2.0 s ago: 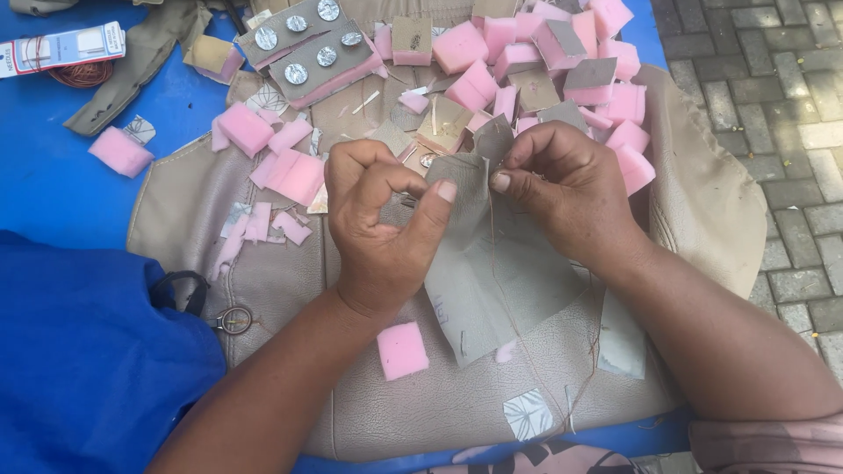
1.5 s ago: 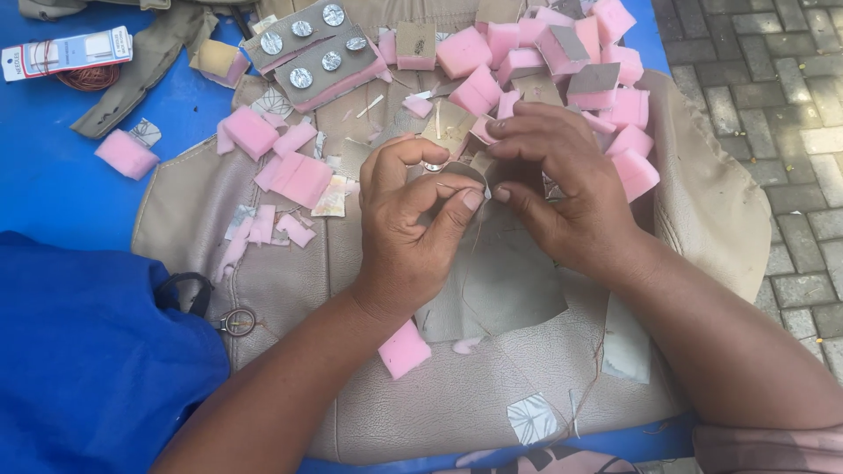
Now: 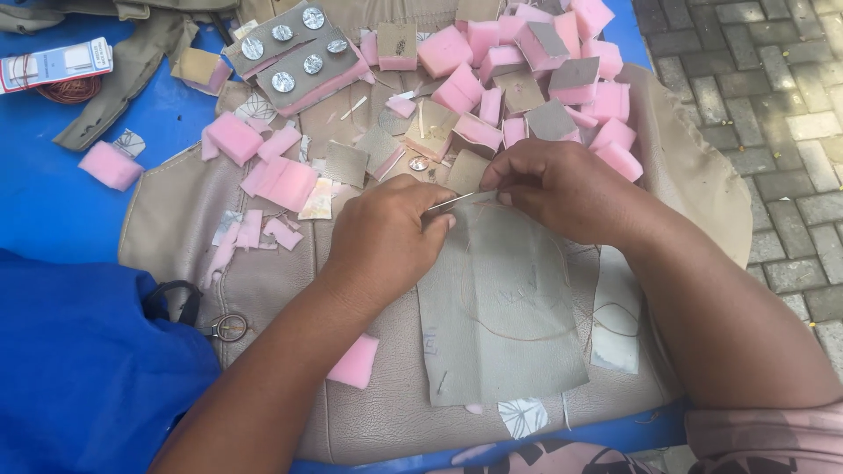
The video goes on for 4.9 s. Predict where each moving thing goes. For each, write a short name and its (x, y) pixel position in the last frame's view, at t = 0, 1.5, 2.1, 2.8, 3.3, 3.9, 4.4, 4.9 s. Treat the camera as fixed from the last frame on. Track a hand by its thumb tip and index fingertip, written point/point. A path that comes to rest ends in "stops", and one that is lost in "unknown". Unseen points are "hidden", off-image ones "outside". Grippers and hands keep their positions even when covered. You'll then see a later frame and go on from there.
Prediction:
grey fabric piece: (501, 300) (508, 293) (509, 285) (513, 283) (518, 273) (529, 280) stops
sewing needle with thread: (450, 201) (438, 193) (324, 147) (398, 160) (327, 126) (472, 211) (595, 168) (668, 200)
left hand: (440, 214)/(448, 196) (432, 181)/(441, 189) (327, 145)/(319, 154) (388, 178)/(391, 181) (330, 152)/(335, 150) (466, 215)/(471, 238) (434, 205)/(476, 154) (427, 179)/(415, 147)
right hand: (508, 196)/(484, 190) (516, 185)/(499, 185) (515, 181)/(501, 182) (522, 175)/(504, 176) (534, 175)/(514, 168) (491, 216)/(480, 201) (634, 150)/(614, 142) (679, 207)/(670, 185)

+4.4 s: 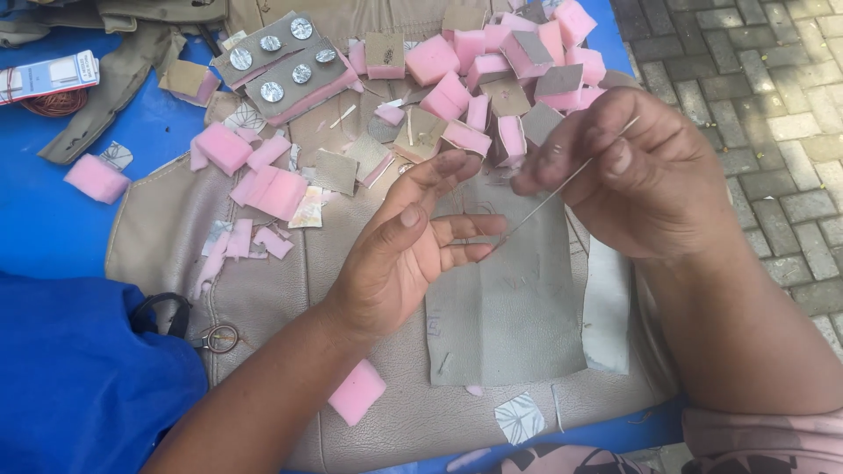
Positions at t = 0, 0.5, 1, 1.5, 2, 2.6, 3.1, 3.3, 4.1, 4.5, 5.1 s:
grey fabric piece: (504, 283) (504, 283) (500, 284) (480, 276) (480, 272) (482, 270) (477, 278) (478, 280) (463, 273) (466, 271) (470, 276)
sewing needle with thread: (574, 175) (647, 204) (555, 144) (537, 137) (512, 158) (500, 138) (469, 216) (453, 199) (445, 184) (442, 184) (448, 196)
left hand: (418, 214)/(461, 162) (414, 187)/(401, 156) (427, 198)/(428, 182) (418, 183)/(412, 201) (395, 178)/(403, 185) (416, 198)/(426, 213) (411, 191)/(411, 214) (435, 202)/(439, 186) (419, 192)/(415, 177) (418, 193)/(415, 183) (427, 199)/(435, 199)
right hand: (610, 156)/(592, 149) (658, 211)/(648, 189) (566, 164)/(554, 177) (552, 178)/(541, 159) (519, 179)/(511, 150) (518, 146)/(490, 130) (495, 215)/(480, 206) (481, 186)/(468, 192) (471, 183)/(471, 181) (474, 185)/(469, 185) (469, 193)/(462, 193)

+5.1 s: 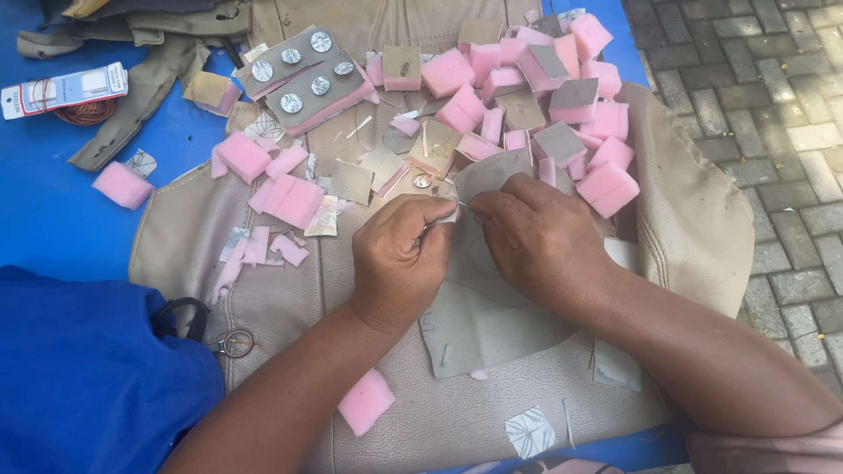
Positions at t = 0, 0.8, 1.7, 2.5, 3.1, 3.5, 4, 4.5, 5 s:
grey fabric piece: (490, 287) (491, 277) (498, 287) (493, 275) (478, 282) (506, 280) (516, 298) (513, 283) (499, 289)
sewing needle with thread: (464, 204) (475, 196) (451, 205) (467, 196) (434, 188) (344, 163) (447, 207) (320, 132) (414, 182)
left hand: (443, 207)/(451, 208) (430, 197)/(443, 212) (435, 208)/(447, 224) (467, 212)/(460, 193) (393, 172)/(403, 176) (304, 144)/(322, 150) (436, 217)/(434, 193) (333, 145)/(333, 144) (410, 187)/(419, 199)
right hand: (484, 201)/(478, 202) (491, 184)/(480, 188) (466, 206)/(458, 197) (481, 202)/(494, 194) (474, 195)/(466, 190) (506, 193)/(498, 189) (497, 200)/(487, 198) (516, 184)/(505, 184) (506, 189)/(497, 189)

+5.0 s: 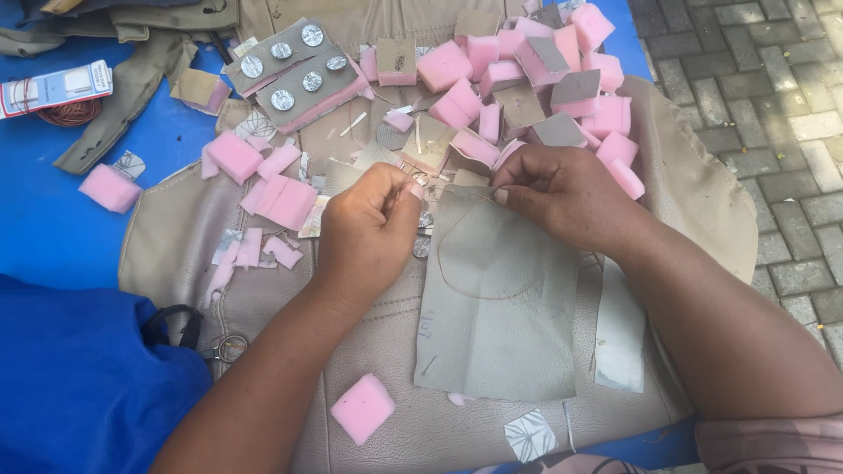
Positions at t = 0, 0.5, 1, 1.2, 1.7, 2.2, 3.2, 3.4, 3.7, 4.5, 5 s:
grey fabric piece: (498, 292) (497, 294) (498, 292) (500, 291) (497, 296) (489, 282) (436, 215) (436, 215) (436, 215) (460, 255) (449, 265)
sewing needle with thread: (410, 184) (408, 192) (347, 193) (309, 155) (421, 196) (301, 144) (473, 241) (498, 236) (652, 136) (533, 144) (513, 170)
left hand: (405, 189)/(415, 201) (425, 198)/(410, 149) (351, 172)/(353, 179) (314, 153)/(321, 167) (430, 194)/(439, 194) (321, 161)/(324, 162) (469, 248)/(480, 259) (495, 263)/(494, 233) (433, 247)/(424, 206) (393, 203)/(409, 153) (413, 211)/(415, 187)
right hand: (504, 189)/(495, 190) (500, 188)/(493, 187) (503, 189)/(494, 188) (504, 187)/(495, 187) (501, 190)/(493, 189) (514, 169)/(495, 182) (480, 235)/(467, 224) (513, 222)/(504, 223) (677, 102)/(671, 84) (494, 182)/(494, 168) (497, 175)/(500, 167)

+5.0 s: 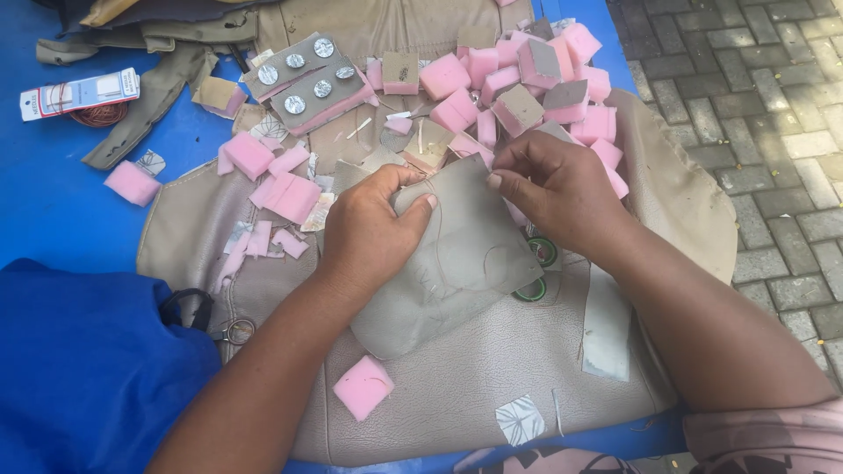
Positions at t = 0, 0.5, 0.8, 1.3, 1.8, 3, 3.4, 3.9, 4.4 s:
grey fabric piece: (448, 257) (449, 271) (422, 272) (436, 288) (436, 288) (434, 296) (433, 296) (441, 305) (439, 296)
sewing needle with thread: (508, 171) (497, 191) (554, 143) (489, 196) (484, 170) (453, 211) stops
left hand: (416, 206)/(418, 184) (437, 213)/(421, 147) (411, 214)/(415, 208) (440, 214)/(448, 220) (434, 217)/(445, 216) (429, 223)/(440, 224) (428, 221)/(439, 222) (433, 229)/(433, 234) (432, 220)/(444, 222)
right hand: (494, 175)/(497, 169) (473, 217)/(482, 203) (556, 169)/(552, 155) (479, 207)/(475, 190) (511, 188)/(487, 183) (494, 201)/(482, 202) (493, 202)/(479, 202) (475, 213)/(465, 216) (487, 194)/(474, 201)

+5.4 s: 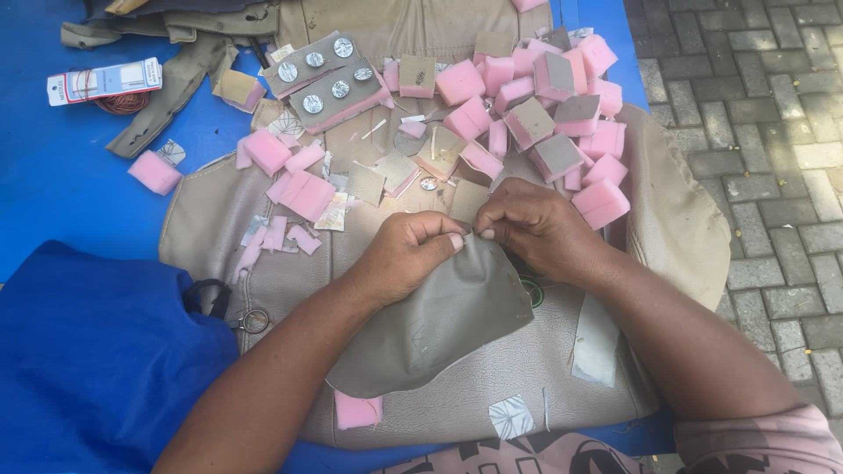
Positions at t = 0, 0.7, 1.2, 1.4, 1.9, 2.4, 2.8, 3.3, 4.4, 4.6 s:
grey fabric piece: (437, 309) (458, 310) (463, 307) (465, 307) (459, 284) (442, 283) (457, 277) (460, 279) (463, 263) (458, 262)
sewing needle with thread: (472, 233) (458, 230) (463, 233) (458, 233) (443, 209) (416, 202) (439, 204) (463, 218) (424, 194) (373, 172)
left hand: (458, 234)/(471, 239) (461, 227)/(461, 217) (475, 234)/(473, 232) (469, 228)/(462, 235) (443, 203)/(444, 208) (407, 191)/(410, 196) (445, 216)/(431, 201) (450, 221)/(454, 226) (415, 201)/(415, 212) (388, 190)/(384, 194)
right hand: (479, 224)/(470, 228) (483, 231)/(491, 221) (484, 233)/(476, 212) (490, 220)/(493, 206) (494, 211)/(500, 190) (501, 212)/(505, 197) (515, 212)/(501, 191) (513, 210)/(496, 191) (519, 198)/(510, 180) (526, 196)/(510, 184)

